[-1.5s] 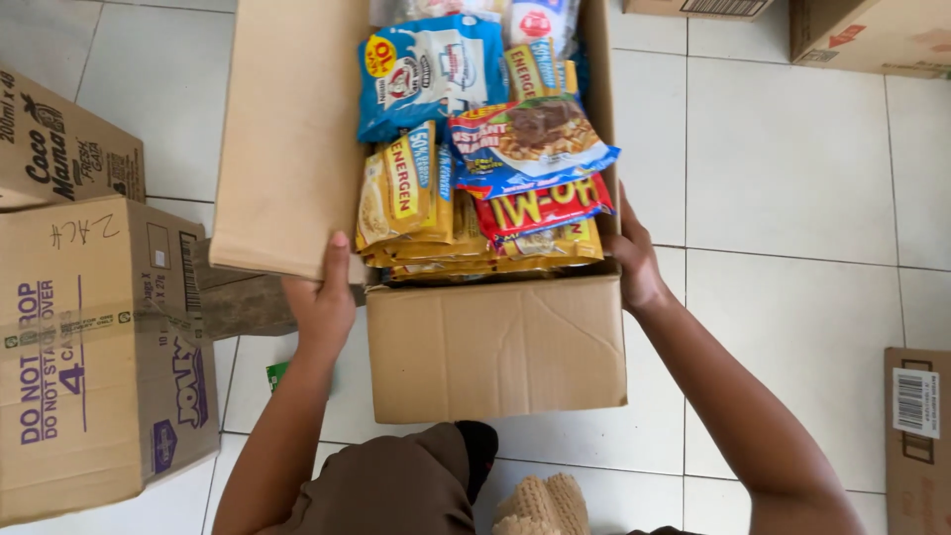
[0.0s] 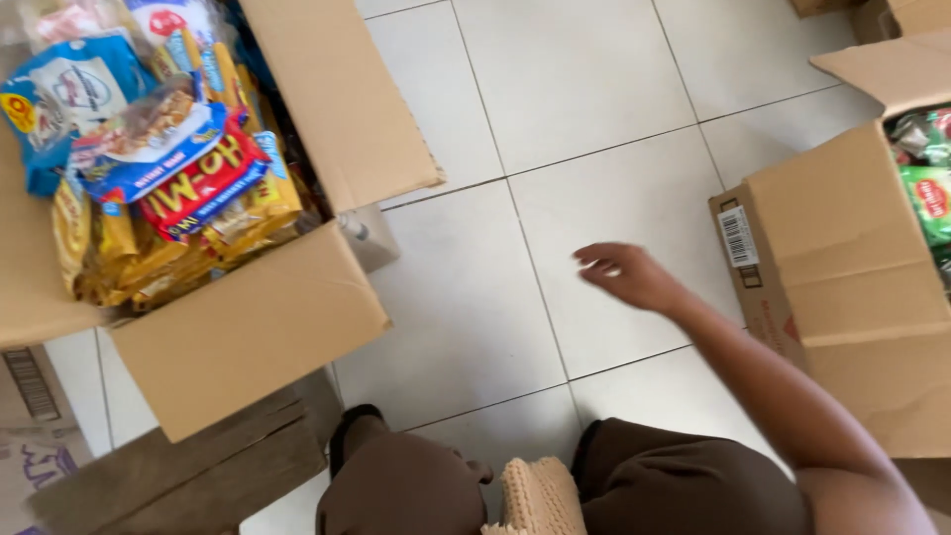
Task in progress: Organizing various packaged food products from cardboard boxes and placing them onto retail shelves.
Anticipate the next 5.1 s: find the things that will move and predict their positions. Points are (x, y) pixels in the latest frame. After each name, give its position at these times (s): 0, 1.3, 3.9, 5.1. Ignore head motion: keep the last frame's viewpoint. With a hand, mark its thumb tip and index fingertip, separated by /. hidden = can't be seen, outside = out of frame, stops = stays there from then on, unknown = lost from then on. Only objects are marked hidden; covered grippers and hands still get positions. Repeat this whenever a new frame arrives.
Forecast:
cardboard box of noodle and cereal packets: (186, 178) (204, 191) hidden hidden
small dark wooden stool: (193, 476) (465, 211) hidden hidden
cardboard box of tomato paste pouches: (899, 253) (899, 253) (849, 230) (758, 277)
left hand: outside/(116, 485) (570, 294)/(549, 233) unknown
right hand: (583, 273)/(575, 256) (712, 219)/(743, 184) (762, 135)/(784, 140) (855, 411)/(866, 432)

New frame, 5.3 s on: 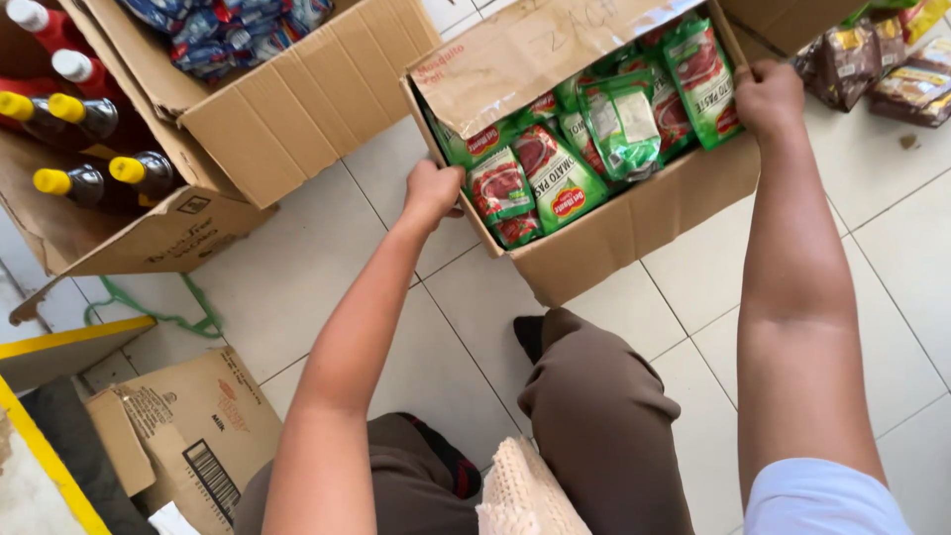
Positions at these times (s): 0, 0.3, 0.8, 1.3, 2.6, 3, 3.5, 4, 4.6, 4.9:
cardboard box of tomato paste pouches: (587, 137) (573, 139) (516, 210) (386, 302) (325, 294) (317, 287) (350, 297) (358, 292) (312, 305) (312, 305)
green tomato paste pouch: hidden hidden hidden hidden (217, 325) (217, 325) (217, 325) (217, 325) (217, 325) (232, 344)
left hand: (458, 173)/(456, 178) (443, 180)/(444, 192) (398, 295)/(404, 297) (291, 394)/(297, 392) (242, 276)/(163, 245) (172, 272)/(96, 280) (184, 289)/(165, 293) (199, 276)/(213, 295) (307, 321)/(286, 341) (310, 332)/(282, 339)
right hand: (737, 69)/(739, 78) (719, 78)/(725, 84) (653, 131)/(664, 139) (513, 219)/(529, 220) (307, 200)/(235, 123) (274, 162)/(249, 101) (310, 109)/(331, 92) (292, 146)/(305, 137) (263, 274)/(212, 288) (284, 279)/(218, 306)

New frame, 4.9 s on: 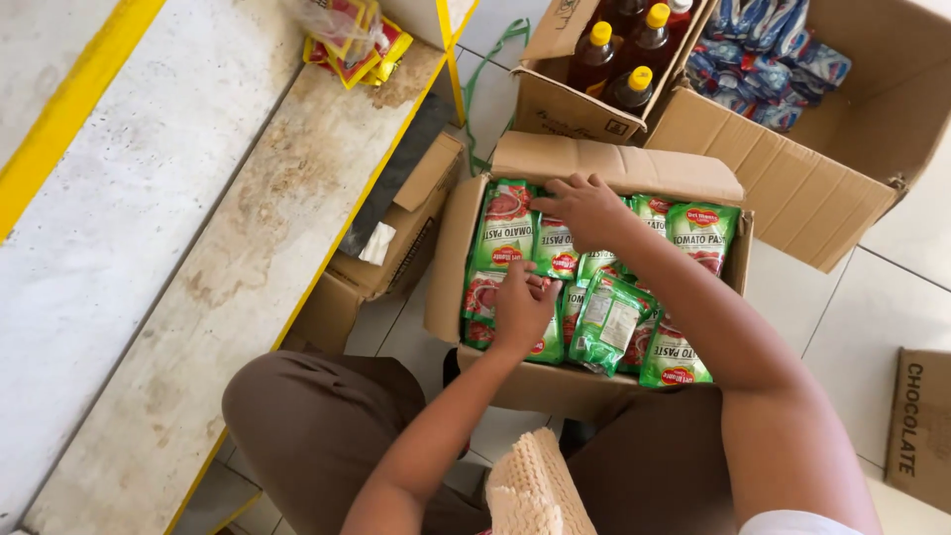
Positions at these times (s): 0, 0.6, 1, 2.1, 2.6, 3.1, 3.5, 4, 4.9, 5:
green tomato paste pouch: (556, 241) (540, 203) (548, 203) (575, 153) (580, 179) (472, 175) outside outside hidden hidden
left hand: (557, 282)/(532, 263) (524, 218)/(513, 206) (530, 196)/(514, 178) (539, 195)/(539, 195) (559, 204)/(542, 161) (463, 218)/(429, 170) outside outside outside outside
right hand: (582, 239)/(533, 204) (567, 218)/(561, 192) (568, 236)/(557, 210) (594, 202)/(603, 207) (590, 208)/(593, 183) (517, 221)/(541, 98) (142, 366)/outside outside outside outside

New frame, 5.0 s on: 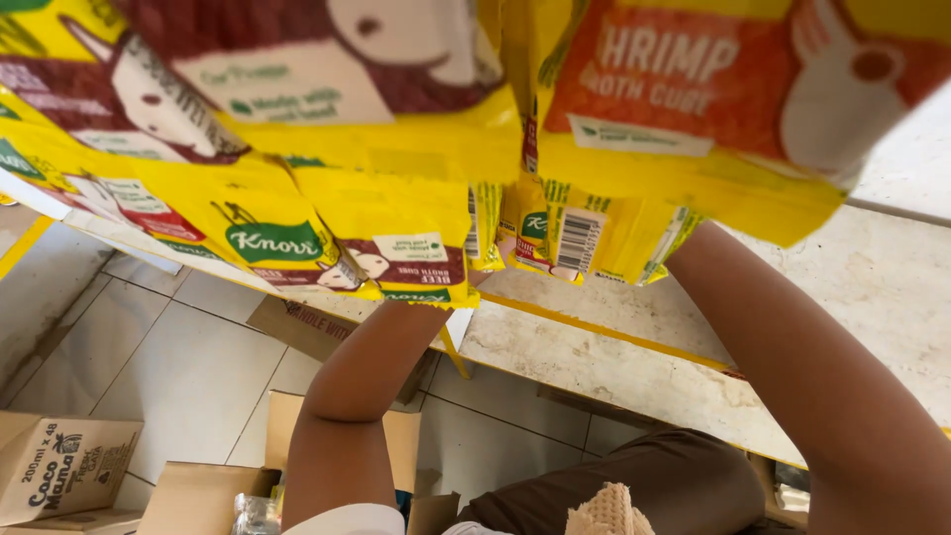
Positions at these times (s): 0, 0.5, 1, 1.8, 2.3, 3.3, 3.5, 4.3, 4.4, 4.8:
left hand: (511, 194)/(488, 138) (517, 214)/(491, 160) (621, 178)/(588, 95) (873, 533)/(845, 507) (852, 515)/(835, 497) outside outside outside outside (825, 306)/(855, 192)
right hand: (552, 147)/(560, 103) (550, 151)/(548, 116) (680, 190)/(694, 128) outside outside outside outside outside outside (852, 309)/outside

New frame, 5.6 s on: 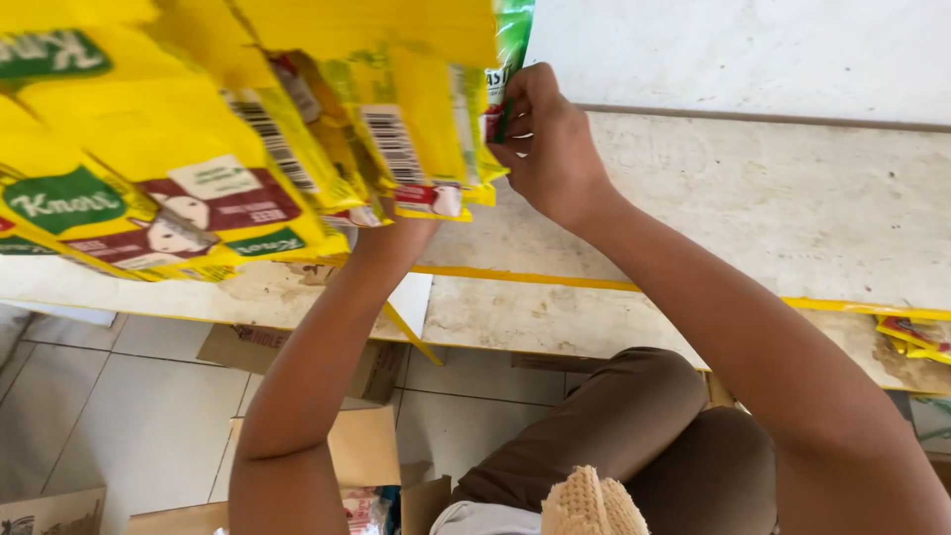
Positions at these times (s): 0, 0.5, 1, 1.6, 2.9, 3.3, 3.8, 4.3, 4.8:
green tomato paste pouch: (502, 74) hidden hidden hidden hidden hidden hidden (561, 115) (561, 115)
green tomato paste pouch: hidden hidden hidden hidden (858, 529) (885, 526) outside (910, 228) (597, 91)
left hand: (445, 165)/(435, 127) (439, 163)/(420, 124) (522, 156)/(502, 110) (945, 492)/(949, 467) (821, 517)/(853, 486) (834, 527)/(827, 501) (894, 475)/(913, 437) (829, 285)/(843, 224) (561, 152)/(542, 108)
right hand: (493, 148)/(517, 95) (497, 163)/(492, 126) (569, 145)/(580, 119) outside outside outside (927, 510)/outside (872, 297)/outside (604, 151)/(651, 77)

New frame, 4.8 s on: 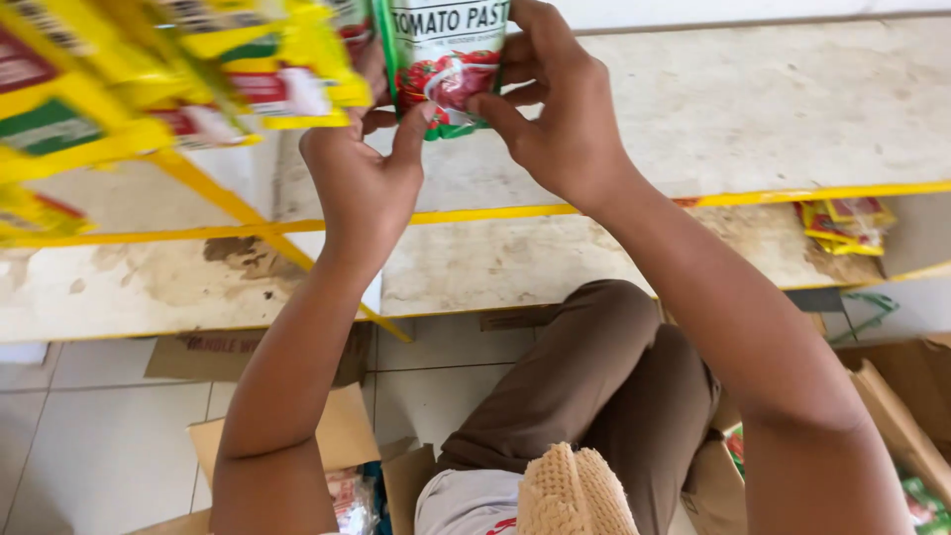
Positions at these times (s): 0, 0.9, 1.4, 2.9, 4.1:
green tomato paste pouch: hidden hidden hidden (776, 443) (860, 425)
left hand: (428, 109)/(391, 58) (363, 124)/(346, 109) (452, 119)/(409, 77) (762, 435)/(789, 404) (811, 398)/(807, 418)
right hand: (476, 102)/(504, 5) (410, 122)/(394, 79) (456, 102)/(460, 57) (770, 452)/(809, 462) (834, 460)/(835, 460)

